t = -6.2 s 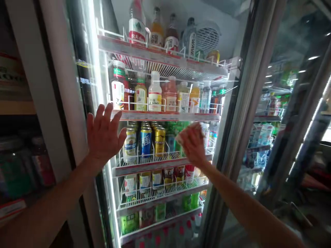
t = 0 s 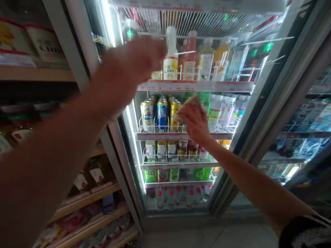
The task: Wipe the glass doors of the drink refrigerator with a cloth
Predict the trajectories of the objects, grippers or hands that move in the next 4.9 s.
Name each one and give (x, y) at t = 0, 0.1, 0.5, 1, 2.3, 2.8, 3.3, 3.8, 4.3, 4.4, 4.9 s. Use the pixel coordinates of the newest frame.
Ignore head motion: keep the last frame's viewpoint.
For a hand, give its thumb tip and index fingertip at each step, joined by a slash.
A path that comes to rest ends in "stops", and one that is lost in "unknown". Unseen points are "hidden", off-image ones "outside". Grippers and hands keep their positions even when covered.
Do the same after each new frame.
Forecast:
beige cleaning cloth: (189, 109) (240, 100) (203, 115) (231, 117) (155, 159) (143, 134) (158, 102) (182, 92) (132, 45) (119, 36) (170, 35)
right hand: (186, 121)/(179, 111) (210, 113)/(218, 96) (201, 126)/(202, 111) (213, 132)/(216, 119) (155, 158)/(144, 156) (140, 152)/(133, 148) unknown

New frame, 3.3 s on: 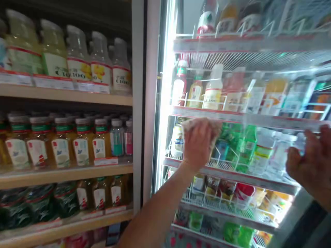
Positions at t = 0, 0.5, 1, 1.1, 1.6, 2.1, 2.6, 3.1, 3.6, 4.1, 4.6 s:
beige cleaning cloth: (202, 129) (235, 123) (190, 77) (182, 70) (230, 68) (267, 58) (268, 70) (179, 44) (210, 96) (183, 87) (201, 105)
left hand: (207, 142)/(209, 128) (226, 127)/(233, 113) (213, 100)/(215, 83) (205, 91)/(204, 73) (243, 87)/(248, 69) (267, 71)/(278, 50) (271, 88)/(284, 63) (215, 76)/(214, 52) (217, 109)/(217, 90) (202, 109)/(204, 90) (207, 125)/(215, 105)

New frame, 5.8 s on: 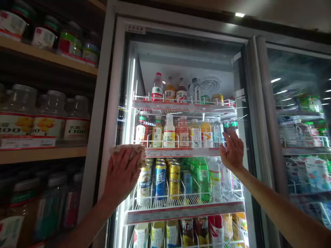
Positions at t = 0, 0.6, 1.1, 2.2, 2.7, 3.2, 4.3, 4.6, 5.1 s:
beige cleaning cloth: (129, 154) (163, 153) (186, 134) (209, 129) (179, 157) (200, 161) (199, 200) (210, 187) (198, 206)
left hand: (150, 178)/(151, 162) (166, 168)/(169, 152) (162, 133)/(161, 118) (152, 146)/(146, 131) (153, 158)/(149, 142) unknown
right hand: (221, 145)/(223, 133) (221, 145)/(224, 132) (174, 150)/(170, 135) (205, 140)/(204, 127) (187, 167)/(180, 156) (198, 177)/(193, 164) (209, 210)/(203, 195) (210, 203)/(207, 188) (198, 221)/(191, 205)

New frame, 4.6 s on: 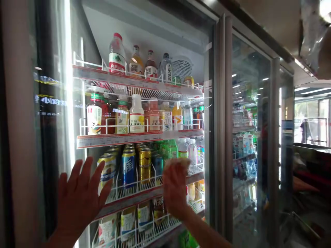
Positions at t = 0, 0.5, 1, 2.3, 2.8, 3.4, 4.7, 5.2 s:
beige cleaning cloth: (177, 167) (165, 185) (204, 155) (161, 152) (148, 144) (159, 155) (171, 132) (178, 155)
left hand: (109, 179)/(103, 163) (108, 179)/(103, 164) (111, 179)/(103, 163) (112, 179)/(104, 165) (111, 180)/(103, 164) (159, 163)/(163, 150) (176, 143)/(178, 131) unknown
right hand: (177, 180)/(174, 168) (165, 199)/(158, 187) (187, 170)/(188, 158) (159, 171)/(152, 159) (147, 161)/(137, 149) (156, 180)/(148, 178) (240, 201)/(234, 187) (222, 189)/(216, 173)

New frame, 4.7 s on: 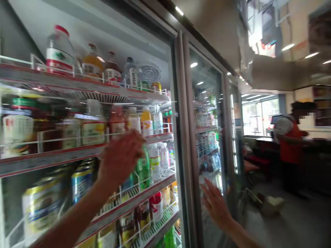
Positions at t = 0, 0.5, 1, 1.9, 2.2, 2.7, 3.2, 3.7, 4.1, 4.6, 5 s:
beige cleaning cloth: (130, 143) (142, 167) (151, 186) (169, 172) (170, 176) (171, 182) (158, 207) (158, 236) outside outside outside
right hand: (203, 197)/(198, 186) (186, 192)/(181, 176) (170, 162)/(169, 151) (176, 158)/(175, 145) (177, 157)/(176, 145) (178, 159)/(178, 147) (176, 175)/(175, 163) (177, 208)/(175, 197) (174, 219)/(174, 207) (176, 221)/(177, 212) (176, 219)/(178, 213)

